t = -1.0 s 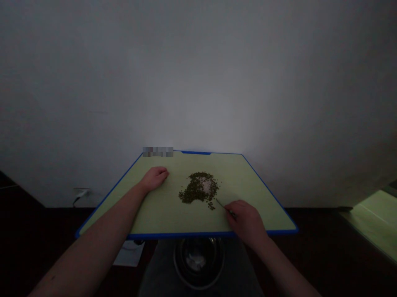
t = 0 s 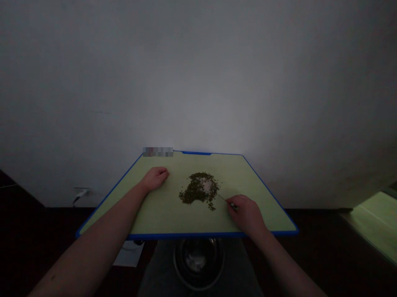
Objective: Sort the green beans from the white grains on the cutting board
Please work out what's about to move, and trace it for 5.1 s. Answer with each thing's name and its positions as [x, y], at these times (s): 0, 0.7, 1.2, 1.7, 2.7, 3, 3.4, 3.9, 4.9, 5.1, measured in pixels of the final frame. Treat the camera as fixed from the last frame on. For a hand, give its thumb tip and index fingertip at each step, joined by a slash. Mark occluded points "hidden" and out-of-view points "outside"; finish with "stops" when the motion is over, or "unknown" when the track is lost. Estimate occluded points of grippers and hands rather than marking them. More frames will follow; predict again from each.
clear plastic protractor: [225, 200] [225, 205] [224, 202] [224, 206] [225, 217] [224, 217] [222, 222] [225, 226] [230, 210] [228, 213]
right hand: [230, 204]/[226, 204] [230, 208]/[225, 207] [231, 203]/[227, 200] [233, 206]/[229, 202] [235, 216]/[228, 207] [232, 218]/[225, 210] [232, 222]/[225, 214] [235, 226]/[227, 218] [240, 211]/[233, 204] [238, 215]/[231, 207]

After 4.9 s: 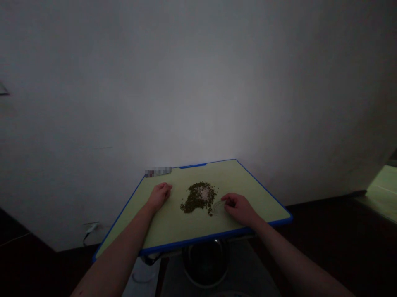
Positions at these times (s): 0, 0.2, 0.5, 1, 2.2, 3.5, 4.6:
clear plastic protractor: [220, 207] [218, 210] [217, 214] [214, 220] [213, 225] [216, 211] [217, 211]
right hand: [228, 206]/[222, 201] [227, 210]/[220, 204] [225, 213]/[219, 207] [223, 218]/[217, 213] [223, 222]/[216, 216] [223, 210]/[217, 205] [226, 212]/[218, 208]

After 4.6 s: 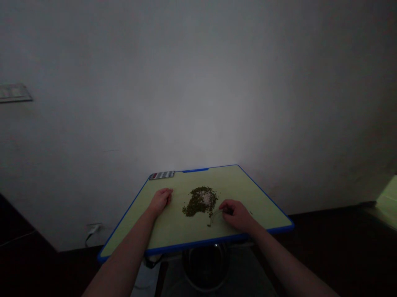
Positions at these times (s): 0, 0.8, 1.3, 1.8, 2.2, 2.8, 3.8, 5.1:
clear plastic protractor: [218, 214] [215, 227] [215, 227] [215, 225] [216, 218] [213, 224] [207, 227] [201, 231]
right hand: [227, 216]/[220, 211] [224, 224]/[217, 219] [224, 225]/[217, 220] [224, 223]/[218, 218] [224, 217]/[218, 213] [222, 222]/[216, 217] [215, 224]/[209, 218] [208, 227]/[202, 222]

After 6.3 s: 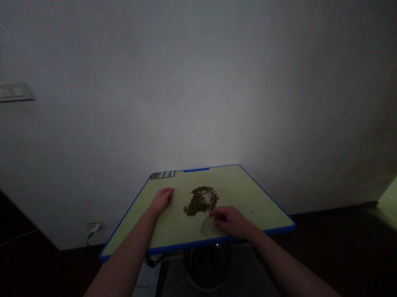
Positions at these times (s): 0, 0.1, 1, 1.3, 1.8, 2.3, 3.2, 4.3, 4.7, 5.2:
clear plastic protractor: [208, 225] [209, 227] [225, 210] [221, 207] [217, 212] [215, 219] [217, 227] [211, 219] [211, 221] [217, 220]
right hand: [217, 222]/[210, 217] [217, 224]/[210, 218] [232, 209]/[227, 204] [225, 206]/[220, 201] [222, 210]/[216, 204] [224, 217]/[217, 211] [227, 226]/[218, 219] [219, 217]/[213, 210] [220, 218]/[213, 212] [226, 218]/[220, 213]

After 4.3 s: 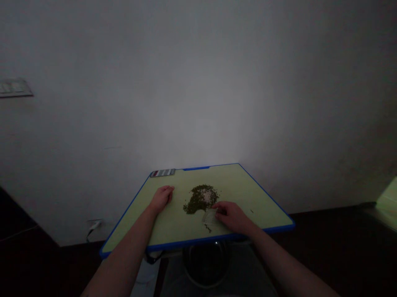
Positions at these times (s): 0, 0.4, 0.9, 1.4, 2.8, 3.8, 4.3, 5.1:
clear plastic protractor: [210, 217] [211, 219] [216, 218] [218, 221] [215, 225] [215, 224] stops
right hand: [219, 215]/[213, 208] [219, 216]/[213, 210] [225, 217]/[219, 212] [227, 221]/[221, 215] [226, 224]/[219, 219] [224, 222]/[218, 217] [223, 224]/[217, 219] [224, 220]/[218, 215]

